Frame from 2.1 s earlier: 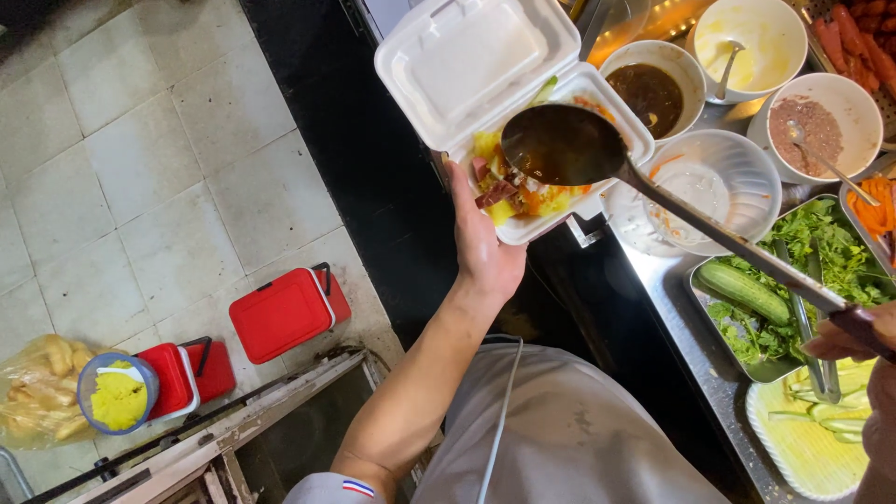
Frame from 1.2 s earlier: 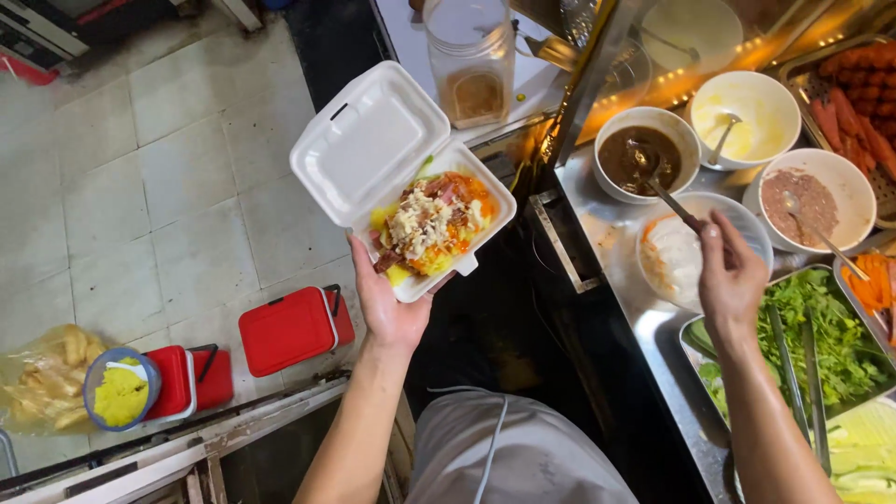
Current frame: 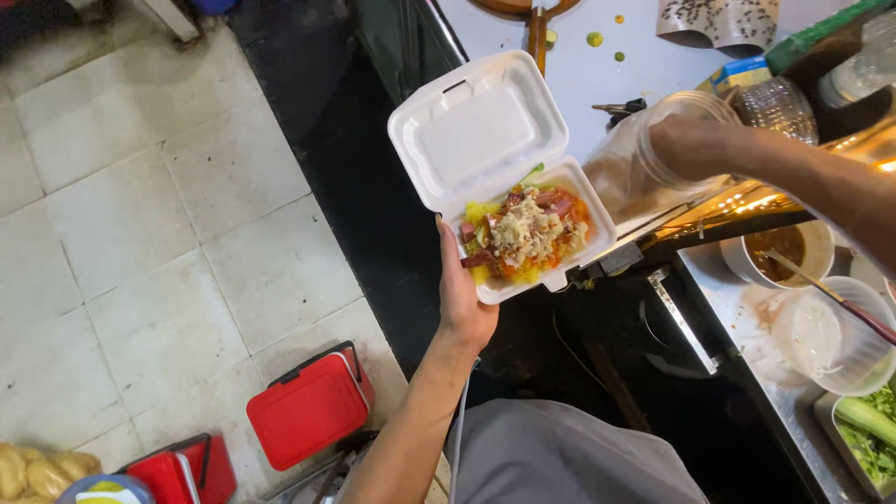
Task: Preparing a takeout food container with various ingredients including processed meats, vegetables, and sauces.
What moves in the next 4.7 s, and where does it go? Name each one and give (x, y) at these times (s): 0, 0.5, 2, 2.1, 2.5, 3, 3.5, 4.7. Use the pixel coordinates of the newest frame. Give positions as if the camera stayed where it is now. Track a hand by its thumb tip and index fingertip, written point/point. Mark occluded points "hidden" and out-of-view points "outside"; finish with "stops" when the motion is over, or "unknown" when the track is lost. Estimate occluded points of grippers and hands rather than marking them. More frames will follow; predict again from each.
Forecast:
white foam box with rice and meat toppings: (500, 179) (562, 157) (164, 186) (141, 184) (150, 184) (71, 386) outside outside
pinch of fried shallots: hidden (598, 187) (231, 188) (208, 182) hidden hidden hidden hidden
left hand: (440, 229)/(476, 202) (491, 196)/(536, 176) (158, 270)/(204, 228) (145, 257)/(183, 222) (94, 302)/(124, 240) outside/(79, 420) outside outside
right hand: (644, 185)/(654, 179) (621, 203)/(596, 186) (57, 53)/(65, 120) (28, 57)/(38, 121) (32, 151)/(95, 175) (35, 418)/(48, 424) outside outside

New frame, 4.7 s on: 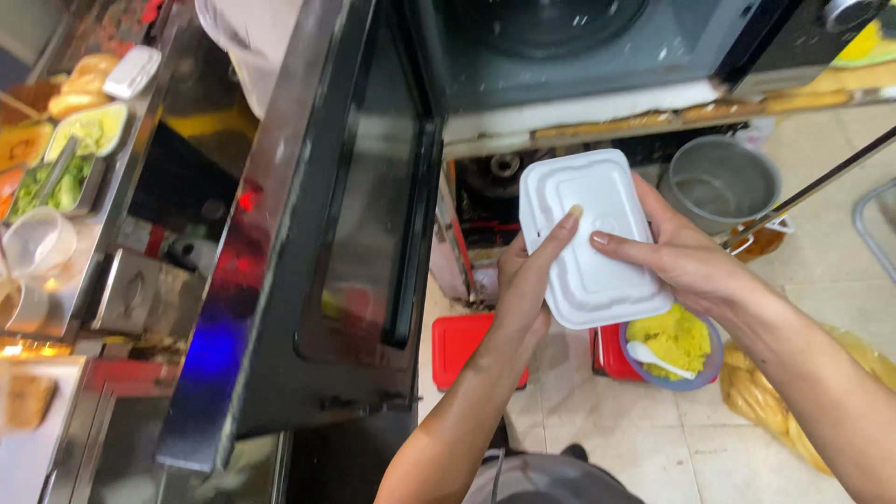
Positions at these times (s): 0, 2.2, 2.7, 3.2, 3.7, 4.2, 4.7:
white foam box with yellow sticky rice: (133, 71) (133, 71) (133, 71) (133, 71) (133, 71) (192, 82) (164, 56)
right hand: (596, 240)/(604, 169) (605, 150)/(598, 161) (293, 266)/(292, 272) (227, 185)/(227, 192) (255, 83)/(258, 91) (245, 84)/(250, 84) (213, 77)/(216, 88)

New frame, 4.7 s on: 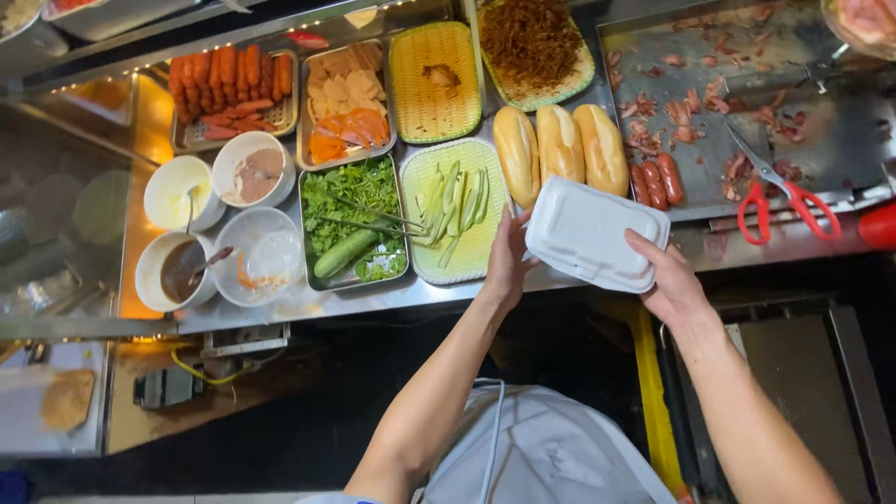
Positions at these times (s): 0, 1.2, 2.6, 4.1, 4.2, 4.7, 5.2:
white foam box with yellow sticky rice: (596, 234) (391, 272) (637, 179) (67, 438) (30, 444) outside outside
red squeeze bottle: (878, 227) hidden outside (667, 225) stops
long metal pâté spoon: (273, 174) (273, 174) (273, 174) (273, 174) (273, 174) (235, 201) (241, 211)
metal tongs: (371, 221) (371, 221) (371, 221) (353, 259) hidden hidden hidden
left hand: (510, 211)/(542, 210) (324, 304)/(378, 270) (547, 183)/(588, 177) (120, 455)/(156, 389) (95, 457)/(133, 394) (62, 420)/(105, 370) (73, 375)/(113, 328)
right hand: (622, 239)/(613, 220) (474, 253)/(458, 252) outside (407, 242)/(395, 240) (324, 237)/(323, 227) (233, 191)/(236, 188) (258, 199)/(258, 202)

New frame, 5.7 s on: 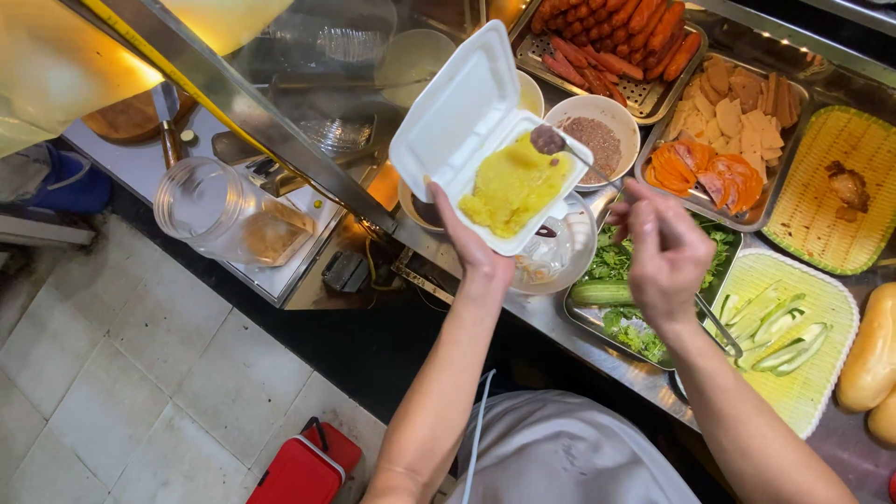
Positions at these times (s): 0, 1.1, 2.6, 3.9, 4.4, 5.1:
white foam box with yellow sticky rice: (490, 143) (477, 166) (886, 353) (877, 432) (882, 445) outside
long metal pâté spoon: (595, 171) (637, 187) (647, 170) stops
left hand: (428, 188)/(461, 157) (413, 210)/(453, 172) (739, 303)/(772, 292) (799, 368)/(832, 393) (805, 376)/(839, 400) (891, 408)/outside
right hand: (637, 206)/(625, 187) (672, 205)/(654, 199) outside outside outside outside

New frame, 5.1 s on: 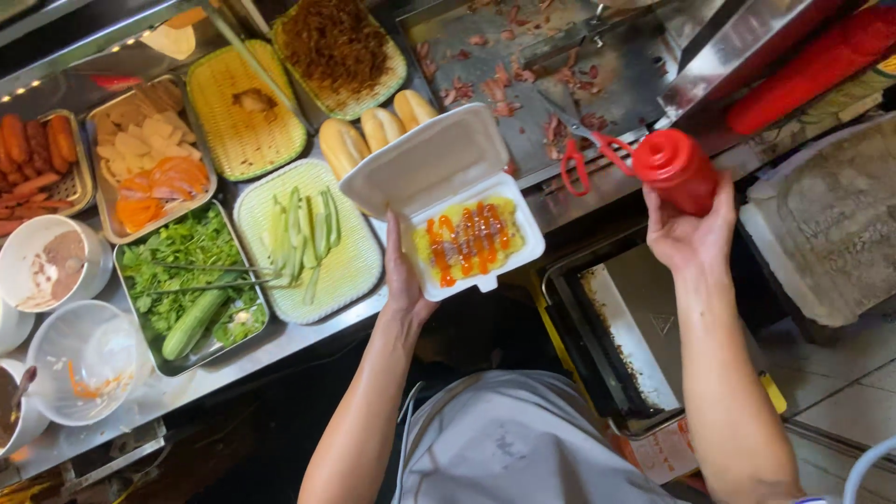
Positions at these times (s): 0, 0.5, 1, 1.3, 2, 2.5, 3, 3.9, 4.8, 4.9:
white foam box with yellow sticky rice: (445, 203) (456, 216) (481, 237) (463, 239) (463, 239) (463, 239) (463, 239) (463, 239) (466, 228) (467, 233)
red squeeze bottle: (678, 172) (735, 138) hidden hidden hidden hidden (692, 161) stops
red-handled scissors: (581, 137) (581, 137) (605, 167) (615, 186) (574, 227) (528, 301) (521, 292) (525, 283) (572, 181) (567, 176)
cucumber strip: hidden hidden (367, 239) (367, 239) (367, 239) (363, 246) (447, 246) (451, 240) hidden hidden
left hand: (390, 214)/(439, 199) (402, 236)/(430, 224) (429, 246)/(426, 264) (370, 282)/(365, 282) (355, 274)/(356, 272) (357, 276)/(350, 270) (430, 265)/(436, 262) (432, 250)/(440, 249) (416, 235)/(423, 248) (408, 239)/(419, 239)
right hand: (732, 166)/(679, 159) (709, 159)/(683, 159) (606, 199)/(618, 169) (610, 205)/(616, 197) (590, 259)/(606, 231) (543, 318)/(522, 295) (533, 301)/(509, 314) (531, 291)/(513, 308) (564, 210)/(588, 187) (569, 203)/(583, 179)

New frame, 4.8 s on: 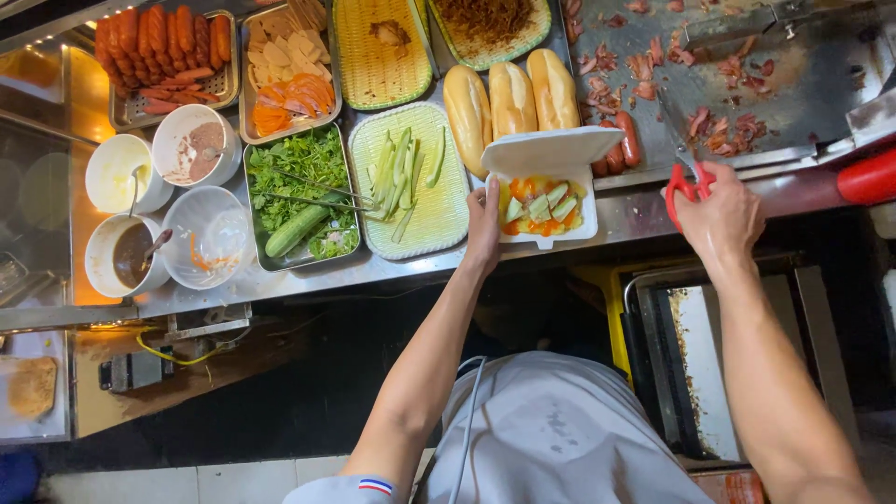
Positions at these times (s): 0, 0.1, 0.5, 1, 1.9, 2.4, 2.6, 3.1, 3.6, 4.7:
white foam box with yellow sticky rice: (546, 186) (545, 192) (454, 233) (151, 412) (74, 436) (79, 426) (79, 428) (82, 421) (97, 416) (102, 400)
metal tongs: (325, 193) (325, 193) (325, 193) (315, 196) (230, 240) (208, 238) (221, 216) (222, 243) (221, 255) (224, 244)
red-handled scissors: (686, 161) (682, 153) (667, 169) hidden hidden hidden hidden hidden hidden hidden
pickled carrot and radish shreds: hidden hidden hidden hidden (152, 305) (152, 305) (152, 305) (151, 301) (153, 308) (160, 355)
left hand: (492, 181)/(496, 195) (482, 185)/(494, 186) (395, 252)/(434, 235) (144, 447)/(176, 393) (81, 479)/(107, 420) (92, 469)/(116, 412) (87, 472)/(115, 413) (92, 467)/(118, 410) (110, 459)/(135, 405) (116, 442)/(142, 389)
right hand: (666, 191)/(705, 170) (674, 184)/(702, 158) (578, 166)/(584, 150) (320, 232)/(325, 205) (208, 248)/(195, 242) (188, 244)/(161, 240) (203, 225)/(188, 215) (210, 254)/(179, 250) (201, 271)/(186, 259) (192, 281)/(190, 256)

